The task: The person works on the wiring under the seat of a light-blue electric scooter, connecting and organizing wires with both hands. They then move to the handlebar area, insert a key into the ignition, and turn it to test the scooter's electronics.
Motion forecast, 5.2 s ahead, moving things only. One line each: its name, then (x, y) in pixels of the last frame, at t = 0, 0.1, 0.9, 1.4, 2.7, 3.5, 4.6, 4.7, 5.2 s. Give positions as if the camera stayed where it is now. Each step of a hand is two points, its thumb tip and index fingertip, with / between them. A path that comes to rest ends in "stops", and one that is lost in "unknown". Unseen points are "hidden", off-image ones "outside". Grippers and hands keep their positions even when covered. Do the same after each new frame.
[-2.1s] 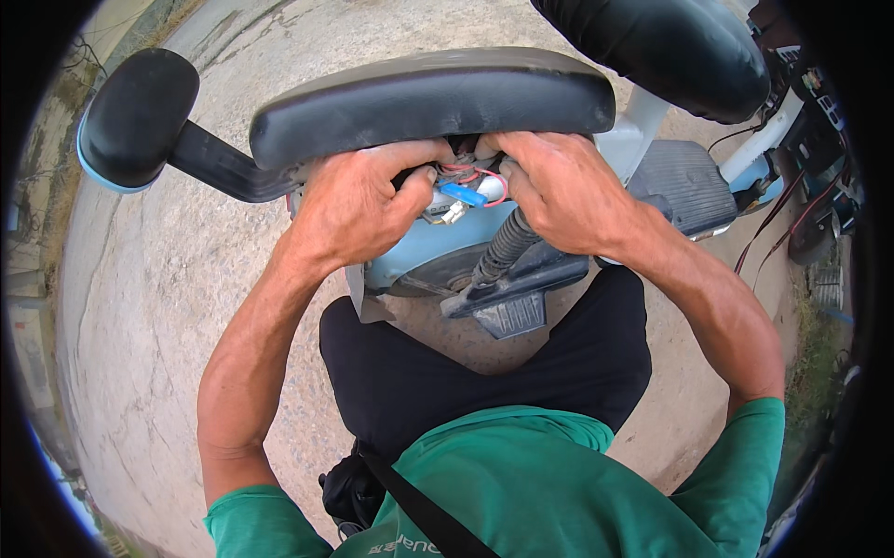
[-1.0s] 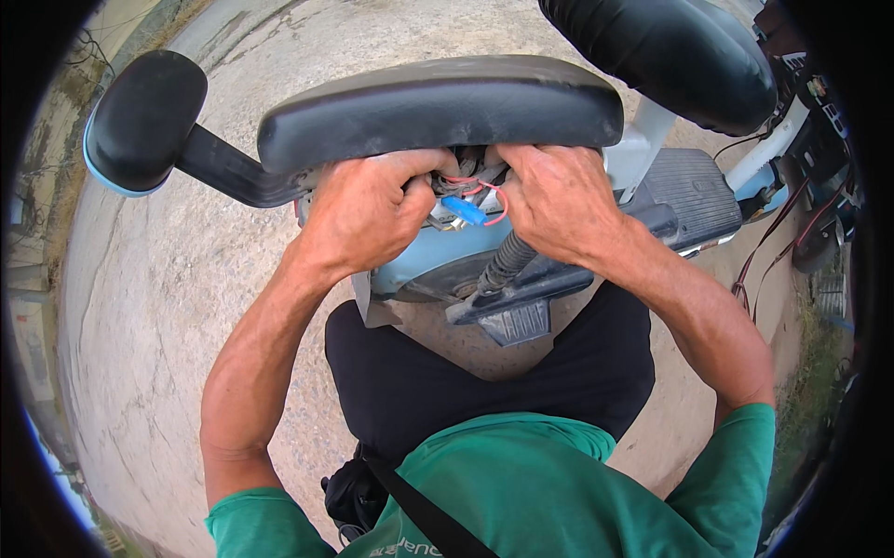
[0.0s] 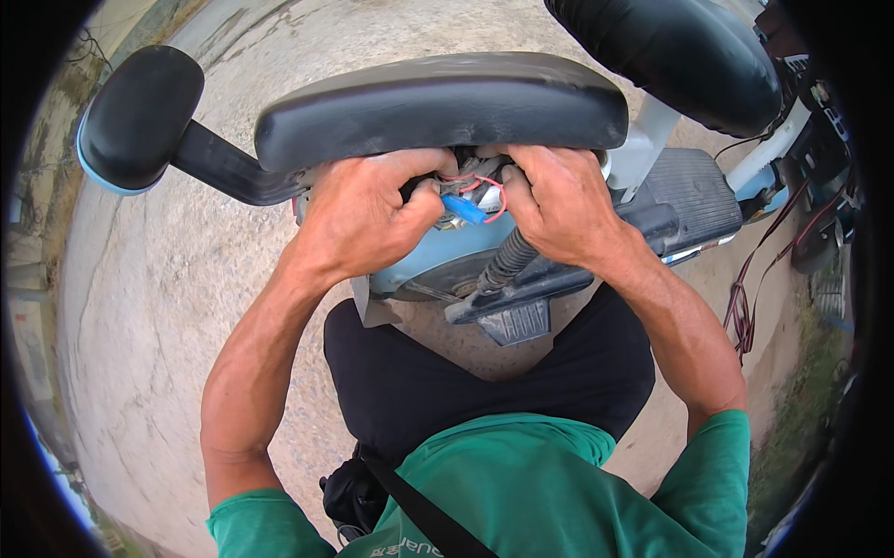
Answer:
wire bundle with blue connector: (468, 197) (464, 200) (461, 205) (466, 193) (470, 166) (466, 165) (463, 162) (460, 161) (455, 163)
left hand: (421, 191)/(436, 170) (422, 193)/(436, 171) (414, 197)/(438, 177) (420, 187)/(446, 154) (449, 174)/(427, 159) (444, 167)/(420, 167) (431, 146)/(408, 157) stops
right hand: (510, 175)/(497, 153) (509, 176)/(500, 155) (496, 190)/(489, 155) (470, 191)/(477, 152) (487, 206)/(491, 162) (513, 208)/(513, 165) (487, 210)/(484, 162) (480, 203)/(477, 156) (484, 210)/(487, 176)

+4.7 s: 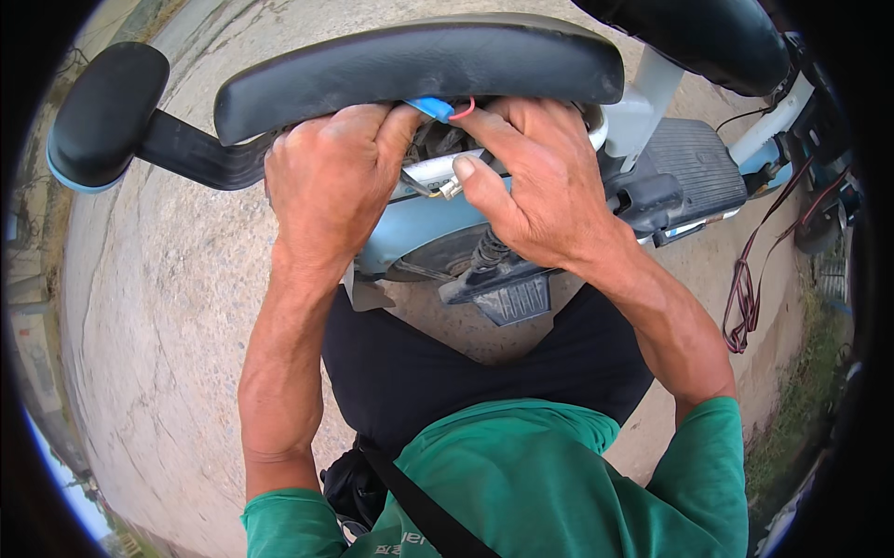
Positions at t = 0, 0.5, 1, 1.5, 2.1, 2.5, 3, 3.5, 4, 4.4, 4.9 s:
left hand: (409, 109)/(386, 126) (404, 112)/(382, 125) (401, 123)/(387, 138) (399, 125)/(384, 143) (410, 129)/(388, 139) (409, 136)/(388, 124) (414, 122)/(391, 119) stops
right hand: (465, 170)/(460, 120) (470, 178)/(473, 141) (481, 191)/(485, 149) (491, 204)/(499, 154) (485, 193)/(476, 133) (470, 195)/(465, 125) (473, 193)/(469, 129) (492, 184)/(464, 142) (504, 182)/(474, 133) (510, 195)/(466, 140) (503, 178)/(465, 138)

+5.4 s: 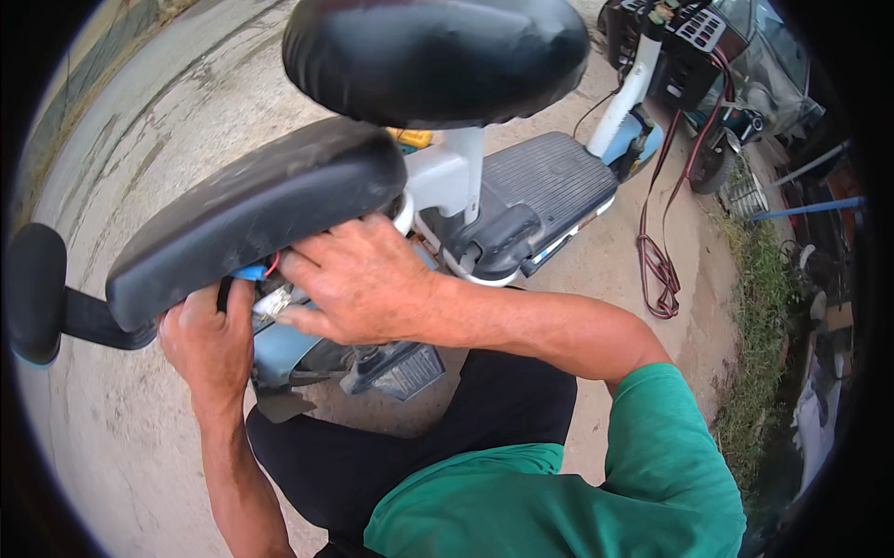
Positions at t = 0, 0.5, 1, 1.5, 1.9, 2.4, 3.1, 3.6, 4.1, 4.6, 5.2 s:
black padded rear seat cushion: (258, 212) (256, 217) (252, 222) (253, 219) (257, 214) (234, 211) (193, 203) stops
bunch of keys with round fob: hidden (671, 10) (671, 10) (671, 10) (671, 10) (671, 10) (671, 10) (671, 10) (668, 11) (683, 2) outside
left hand: (233, 278)/(223, 267) (237, 286)/(222, 273) (240, 288)/(220, 268) (128, 302)/(119, 266) (161, 244)/(150, 223) (190, 294)/(175, 254) (639, 185)/(594, 203) outside/(647, 13) (662, 16)/(657, 27) (686, 15)/(683, 30) (695, 20)/(688, 30)
right hand: (291, 318)/(283, 261) (278, 293)/(282, 250) (303, 291)/(293, 256) (329, 309)/(315, 286) (429, 236)/(420, 224) unknown

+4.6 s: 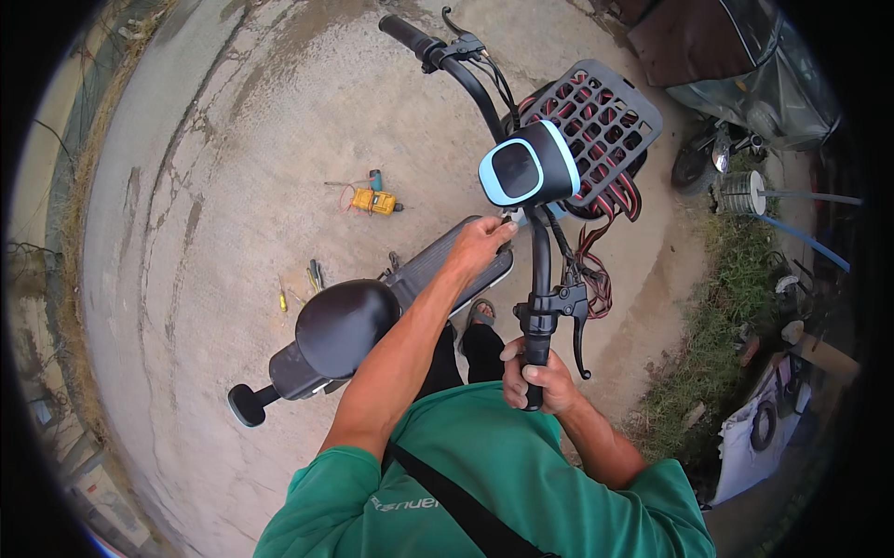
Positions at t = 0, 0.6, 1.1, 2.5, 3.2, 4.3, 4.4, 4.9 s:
scooter handlebar with blue-trimmed headlight: (528, 166) (523, 165) (525, 165) (527, 165) (510, 157) (479, 168) (474, 169) (495, 182)
left hand: (515, 225)/(508, 239) (523, 230)/(508, 244) (514, 229)/(498, 232) (394, 280)/(389, 277) (525, 207)/(487, 140) (468, 143)/(469, 151) (461, 142)/(462, 152) (469, 147)/(480, 152)
right hand: (528, 371)/(503, 353) (534, 377)/(510, 360) (533, 373)/(513, 358) (528, 366)/(511, 355) (546, 159)/(553, 118) (525, 136)/(514, 137) stops

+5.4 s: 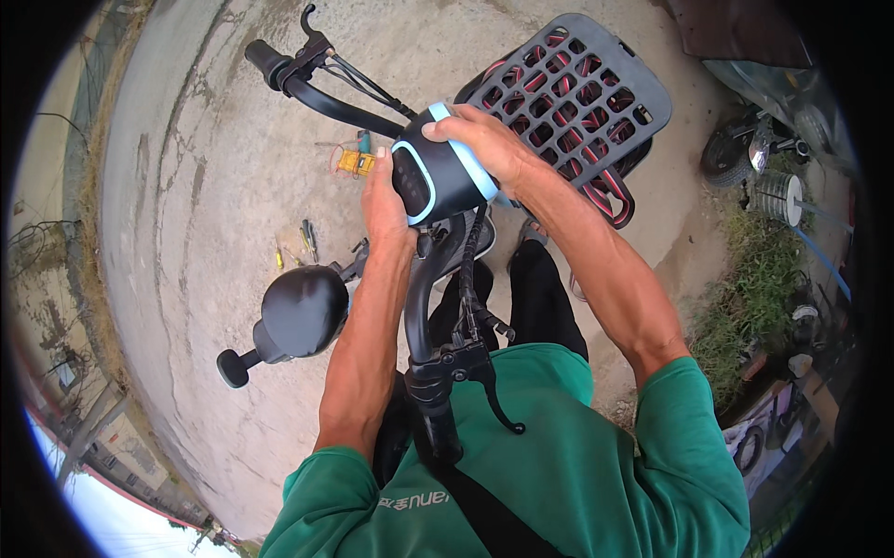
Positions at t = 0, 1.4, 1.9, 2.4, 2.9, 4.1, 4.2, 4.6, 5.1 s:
left hand: (379, 147)/(401, 148) (385, 148)/(406, 150) (379, 149)/(402, 149) (356, 155)/(378, 150) (353, 156)/(375, 152) (484, 214)/(487, 217) (486, 212)/(487, 216) (470, 220)/(469, 220) (469, 211)/(477, 218)
right hand: (427, 130)/(435, 130) (435, 132)/(443, 124) (499, 136)/(480, 136) (465, 204)/(465, 213) (485, 229)/(482, 238) (494, 223)/(489, 241) (493, 222)/(490, 241) (491, 219)/(488, 242) (495, 235)/(488, 248)

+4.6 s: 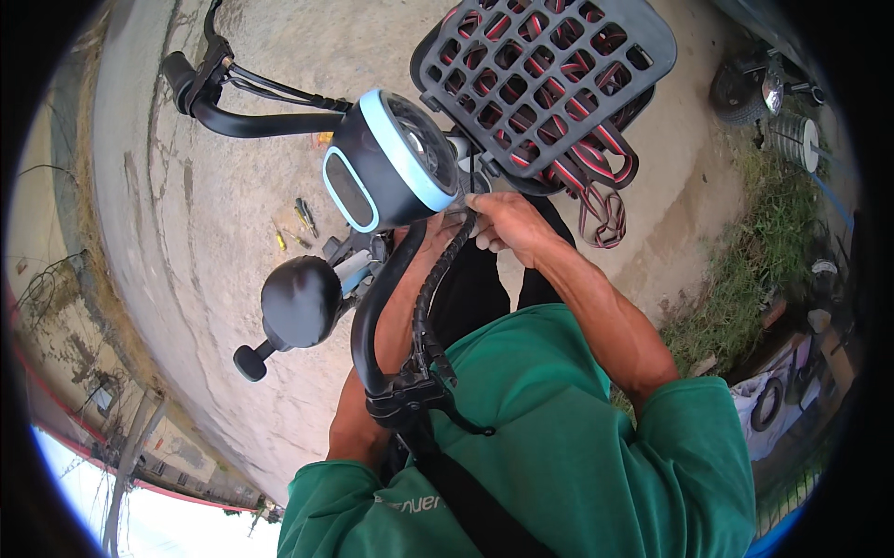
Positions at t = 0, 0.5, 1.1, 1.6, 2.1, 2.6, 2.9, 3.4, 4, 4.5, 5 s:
bunch of keys with round fob: hidden hidden hidden hidden hidden hidden hidden (395, 247) (395, 247) (395, 247) (370, 267)
left hand: (440, 201)/(441, 199) (442, 186)/(454, 191) (460, 191)/(467, 194) (473, 193)/(473, 189) (456, 194)/(454, 188) (451, 184)/(448, 175) (453, 176)/(453, 166) (434, 182)/(437, 179) (449, 167)/(455, 166) (460, 168)/(448, 152) (394, 200)/(359, 187)
right hand: (465, 195)/(468, 219) (471, 214)/(467, 227) (473, 202)/(468, 217) (477, 202)/(471, 228) (464, 208)/(480, 211) (451, 158)/(455, 150) (444, 158)/(439, 145) (433, 155)/(422, 136) (420, 161)/(420, 134) (425, 142)/(425, 124) (426, 135)/(430, 119)

